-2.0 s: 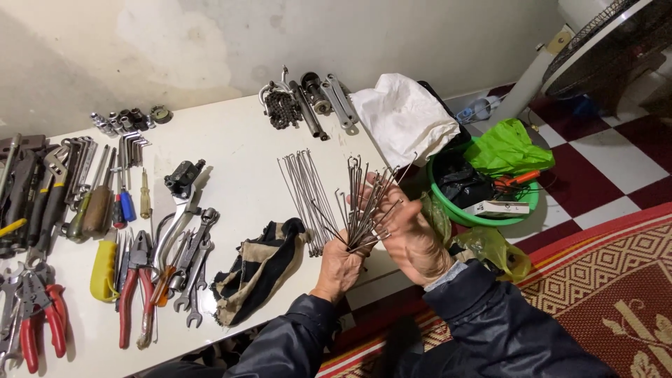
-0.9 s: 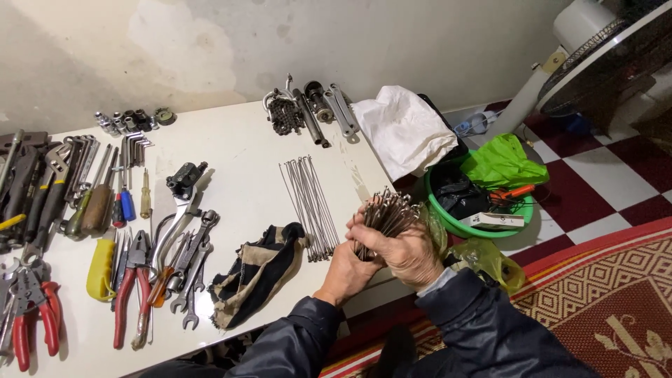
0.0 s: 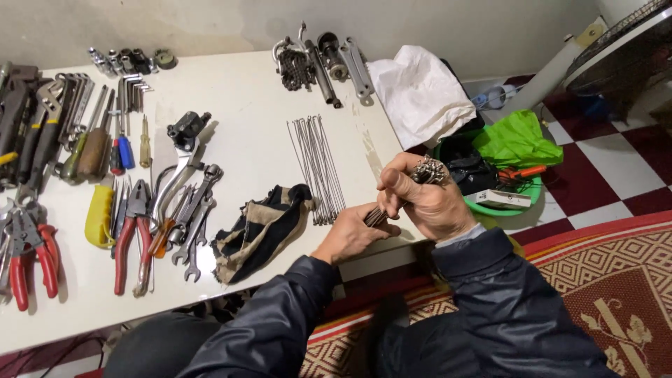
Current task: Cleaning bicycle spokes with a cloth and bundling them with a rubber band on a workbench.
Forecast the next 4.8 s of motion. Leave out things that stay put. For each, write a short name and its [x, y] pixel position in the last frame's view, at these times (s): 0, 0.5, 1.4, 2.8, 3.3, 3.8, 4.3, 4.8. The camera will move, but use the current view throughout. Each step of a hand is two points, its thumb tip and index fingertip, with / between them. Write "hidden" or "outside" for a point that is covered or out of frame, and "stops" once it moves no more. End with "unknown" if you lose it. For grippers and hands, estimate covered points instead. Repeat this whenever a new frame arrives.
bundle of metal bicycle spokes: [397, 200] [392, 200] [376, 193] [392, 199] [395, 207] [397, 209] [410, 218] [414, 213]
left hand: [400, 234]/[395, 220] [397, 236]/[387, 220] [380, 219]/[377, 215] [402, 239]/[394, 230] [401, 224]/[394, 226] [388, 226]/[386, 219] [413, 254]/[415, 247] [413, 235]/[396, 238]
right hand: [381, 169]/[379, 183] [375, 171]/[378, 173] [370, 213]/[375, 175] [381, 176]/[380, 171] [392, 154]/[393, 169] [426, 137]/[409, 183] [452, 123]/[444, 173] [447, 125]/[434, 157]

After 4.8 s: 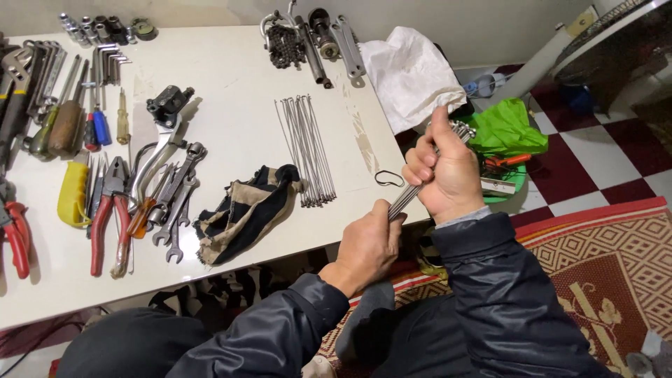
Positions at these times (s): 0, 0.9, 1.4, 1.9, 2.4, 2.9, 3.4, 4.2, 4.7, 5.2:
bundle of metal bicycle spokes: [407, 196] [402, 191] [374, 194] [314, 187] [312, 192] [312, 193] [336, 197] [335, 204] [328, 212] [321, 218]
black rubber band: [388, 178] [388, 178] [388, 178] [388, 178] [379, 183] [372, 161] [368, 177] [346, 177] [353, 189] [358, 207]
left hand: [405, 218]/[388, 222] [394, 211]/[399, 199] [362, 208]/[373, 204] [316, 186]/[327, 195] [315, 190]/[325, 205] [319, 187]/[328, 203] [338, 193]/[343, 220] [343, 207]/[337, 227] [357, 208]/[327, 233] [360, 206]/[332, 238]
right hand: [445, 105]/[430, 139] [427, 111]/[402, 128] [430, 120]/[379, 127] [395, 173]/[400, 160] [390, 183]/[390, 187] [371, 158]/[367, 138] [354, 169]/[352, 163] [346, 181]/[347, 166] [340, 194]/[345, 179] [359, 187]/[358, 177]

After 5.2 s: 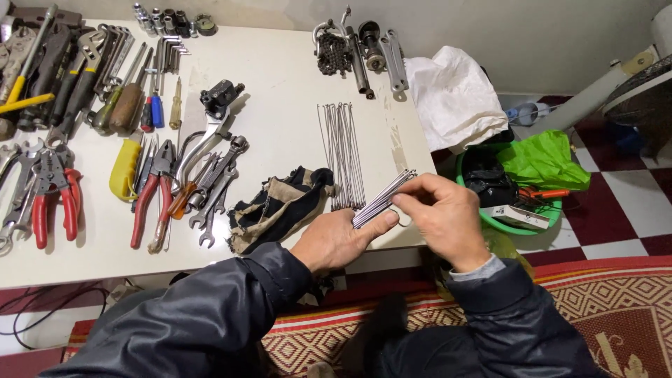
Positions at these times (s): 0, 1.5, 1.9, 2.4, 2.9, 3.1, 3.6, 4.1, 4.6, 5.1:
bundle of metal bicycle spokes: [357, 222] [338, 222] [353, 212] [338, 207] [344, 224] [346, 234] [357, 218] [361, 225] [363, 221] [351, 229]
black rubber band: [399, 215] [392, 223] [387, 223] [375, 221] [406, 230] [405, 217] [393, 225] [385, 217] [397, 216] [393, 224]
left hand: [400, 214]/[364, 243] [362, 218]/[326, 247] [369, 193]/[338, 240] [366, 192]/[347, 224] [373, 218]/[340, 247] [374, 231]/[336, 255] [372, 197]/[349, 244] [371, 199]/[358, 254] [382, 203]/[358, 240] [378, 220]/[345, 252]
right hand: [397, 196]/[398, 186] [419, 190]/[420, 186] [403, 204]/[402, 210] [384, 243]/[370, 241] [430, 189]/[428, 189] [423, 189]/[422, 189] [406, 237]/[413, 251] [383, 247]/[382, 246] [426, 244]/[417, 253] [420, 242]/[413, 241]

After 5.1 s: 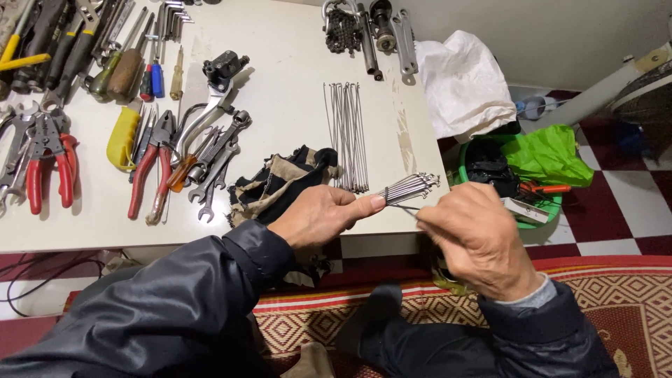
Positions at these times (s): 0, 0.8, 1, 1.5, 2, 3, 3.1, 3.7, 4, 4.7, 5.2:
bundle of metal bicycle spokes: [352, 207] [349, 224] [349, 229] [359, 243] [364, 244] [361, 253] [365, 243] [367, 225] [374, 227] [443, 165] [436, 168]
black rubber band: [395, 203] [392, 220] [392, 226] [408, 239] [410, 242] [407, 252] [407, 239] [397, 200] [402, 198] [458, 153] hidden
left hand: [380, 198]/[344, 229] [379, 226]/[344, 249] [380, 234]/[345, 255] [379, 248]/[349, 270] [382, 249]/[339, 269] [383, 253]/[346, 278] [390, 238]/[349, 273] [385, 196]/[357, 258] [390, 189]/[373, 254] [451, 125]/[436, 195] [446, 138]/[441, 185]
right hand: [421, 221]/[415, 220] [437, 205]/[436, 212] [431, 217]/[426, 220] [440, 222]/[437, 224] [433, 233]/[431, 228] [418, 193]/[400, 205] [432, 192]/[408, 192] [404, 207]/[393, 190] [414, 197]/[387, 190] [460, 162]/[464, 131] [435, 165]/[439, 144]

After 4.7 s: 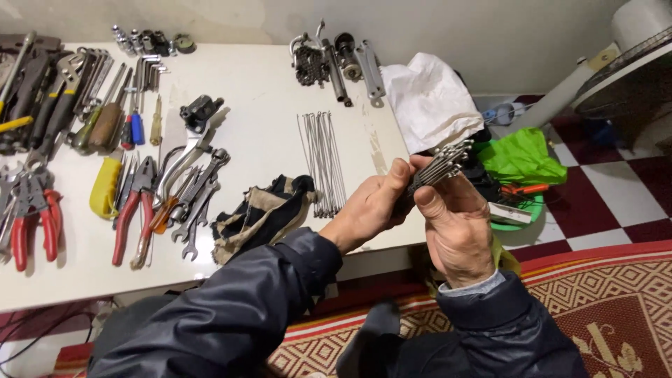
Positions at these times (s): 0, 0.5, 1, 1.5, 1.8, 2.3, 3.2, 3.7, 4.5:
bundle of metal bicycle spokes: [407, 193] [404, 195] [403, 196] [394, 198] [391, 201] [382, 206] [378, 205] stops
left hand: [408, 157]/[405, 221] [407, 167]/[411, 210] [401, 176]/[408, 191] [387, 204]/[396, 205] [385, 209]/[392, 203] [384, 228]/[382, 203] [377, 228]/[376, 221] [375, 225]/[373, 221] [372, 229]/[370, 227]
right hand: [422, 189]/[422, 159] [403, 192]/[405, 171] [402, 185]/[401, 168] [392, 185]/[389, 176] [397, 182]/[389, 177] [382, 184]/[388, 168] [370, 174]/[363, 182] [362, 183]/[376, 161] [367, 180]/[373, 179]

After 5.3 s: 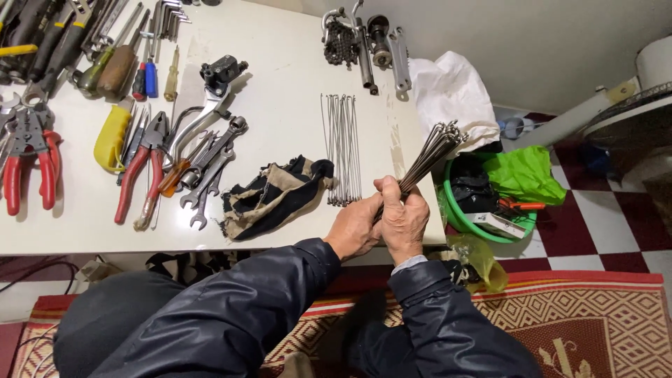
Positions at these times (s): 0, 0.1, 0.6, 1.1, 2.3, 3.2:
bundle of metal bicycle spokes: [401, 189] [402, 188] [408, 179] [441, 216] [439, 198] [433, 197]
left hand: [387, 226]/[386, 211] [388, 226]/[384, 212] [413, 227]/[400, 225] [438, 169]/[437, 241] [454, 221]/[444, 175] [418, 198]/[425, 222]
right hand: [387, 177]/[379, 183] [387, 178]/[381, 186] [409, 186]/[411, 183] [400, 208]/[408, 202] [405, 221]/[399, 206] [440, 185]/[432, 175]

